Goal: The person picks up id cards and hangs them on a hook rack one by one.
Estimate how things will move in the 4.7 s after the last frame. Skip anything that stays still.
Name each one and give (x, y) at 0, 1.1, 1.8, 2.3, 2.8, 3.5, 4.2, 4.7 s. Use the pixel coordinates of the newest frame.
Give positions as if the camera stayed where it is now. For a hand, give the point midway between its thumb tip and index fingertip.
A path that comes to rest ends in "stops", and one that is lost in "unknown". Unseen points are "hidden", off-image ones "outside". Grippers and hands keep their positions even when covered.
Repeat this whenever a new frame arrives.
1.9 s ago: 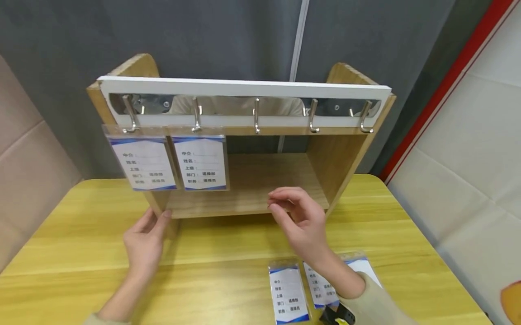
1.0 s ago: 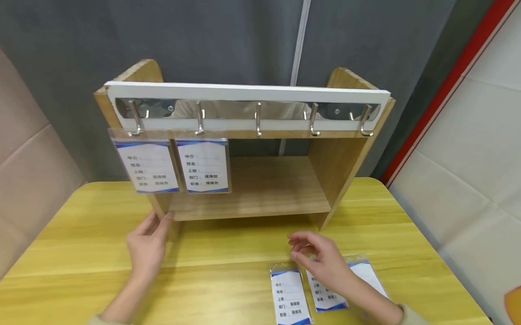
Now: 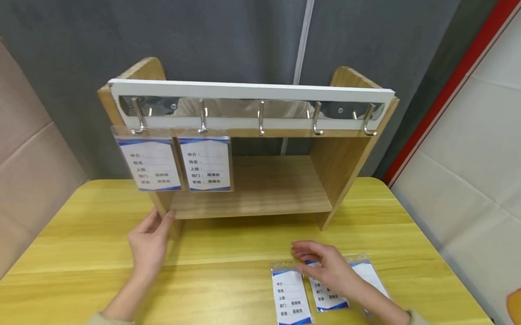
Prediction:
right hand: (294, 258) (293, 266) (293, 267) (292, 268) (292, 270) (292, 271) (293, 275) (292, 275)

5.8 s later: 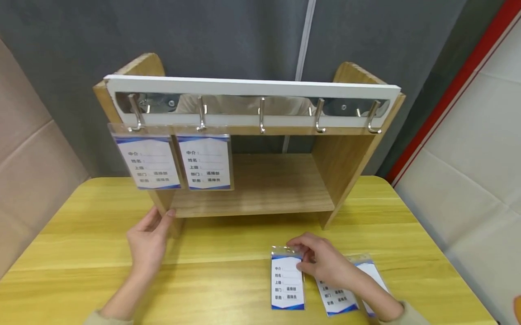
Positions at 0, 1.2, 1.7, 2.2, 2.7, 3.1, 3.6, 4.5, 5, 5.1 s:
white and blue ID card in clear sleeve: (287, 280) (284, 266) (280, 256) (278, 242) (276, 221) (276, 209) (271, 201) (259, 182) (262, 174) (260, 173)
right hand: (292, 258) (291, 245) (287, 234) (289, 222) (290, 200) (293, 189) (289, 180) (276, 160) (280, 153) (280, 151)

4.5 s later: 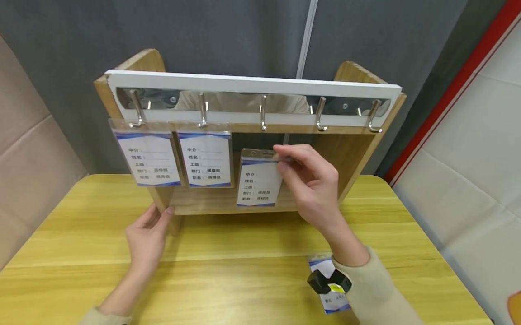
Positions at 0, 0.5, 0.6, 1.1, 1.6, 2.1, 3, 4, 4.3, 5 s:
white and blue ID card in clear sleeve: (260, 180) (262, 172) (260, 171) (259, 164) (260, 166) (259, 166) (257, 162) (257, 167) (258, 167) (257, 158)
right hand: (277, 158) (281, 151) (281, 149) (277, 137) (275, 132) (275, 131) stops

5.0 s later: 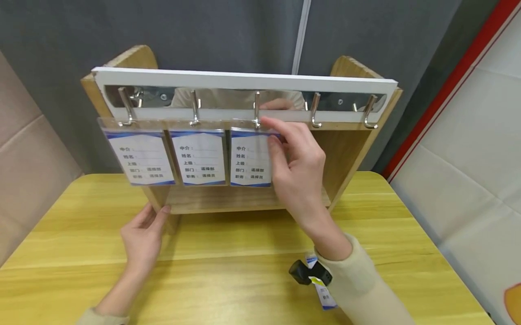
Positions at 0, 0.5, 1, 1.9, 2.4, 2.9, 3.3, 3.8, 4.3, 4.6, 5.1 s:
right hand: (266, 126) (276, 124) (298, 151) (315, 193) (327, 212) (328, 229) (329, 244) (328, 251) (325, 257) stops

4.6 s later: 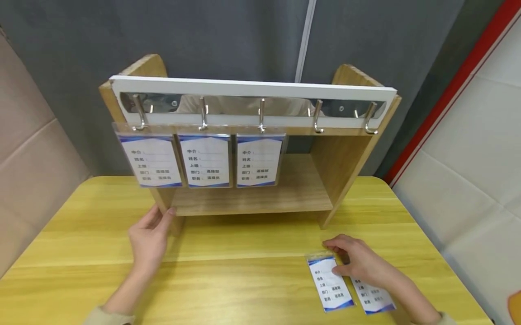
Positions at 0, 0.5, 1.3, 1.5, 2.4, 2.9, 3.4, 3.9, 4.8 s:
white and blue ID card in clear sleeve: (331, 283) (329, 281) (329, 278) (326, 274) (317, 257) (319, 241) (321, 209) (318, 190) (315, 175)
right hand: (326, 259) (325, 261) (331, 255) (329, 250) (326, 236) (330, 220) (346, 192) (348, 169) (342, 152)

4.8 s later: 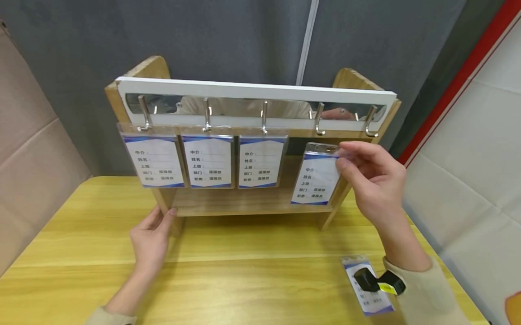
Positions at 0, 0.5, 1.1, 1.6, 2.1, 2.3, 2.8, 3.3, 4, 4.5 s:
white and blue ID card in clear sleeve: (317, 176) (316, 170) (318, 171) (317, 167) (314, 167) (312, 166) (310, 161) stops
right hand: (343, 154) (341, 146) (337, 141) (338, 134) (333, 135) (330, 136) (328, 133) (336, 135) (362, 148) (368, 182)

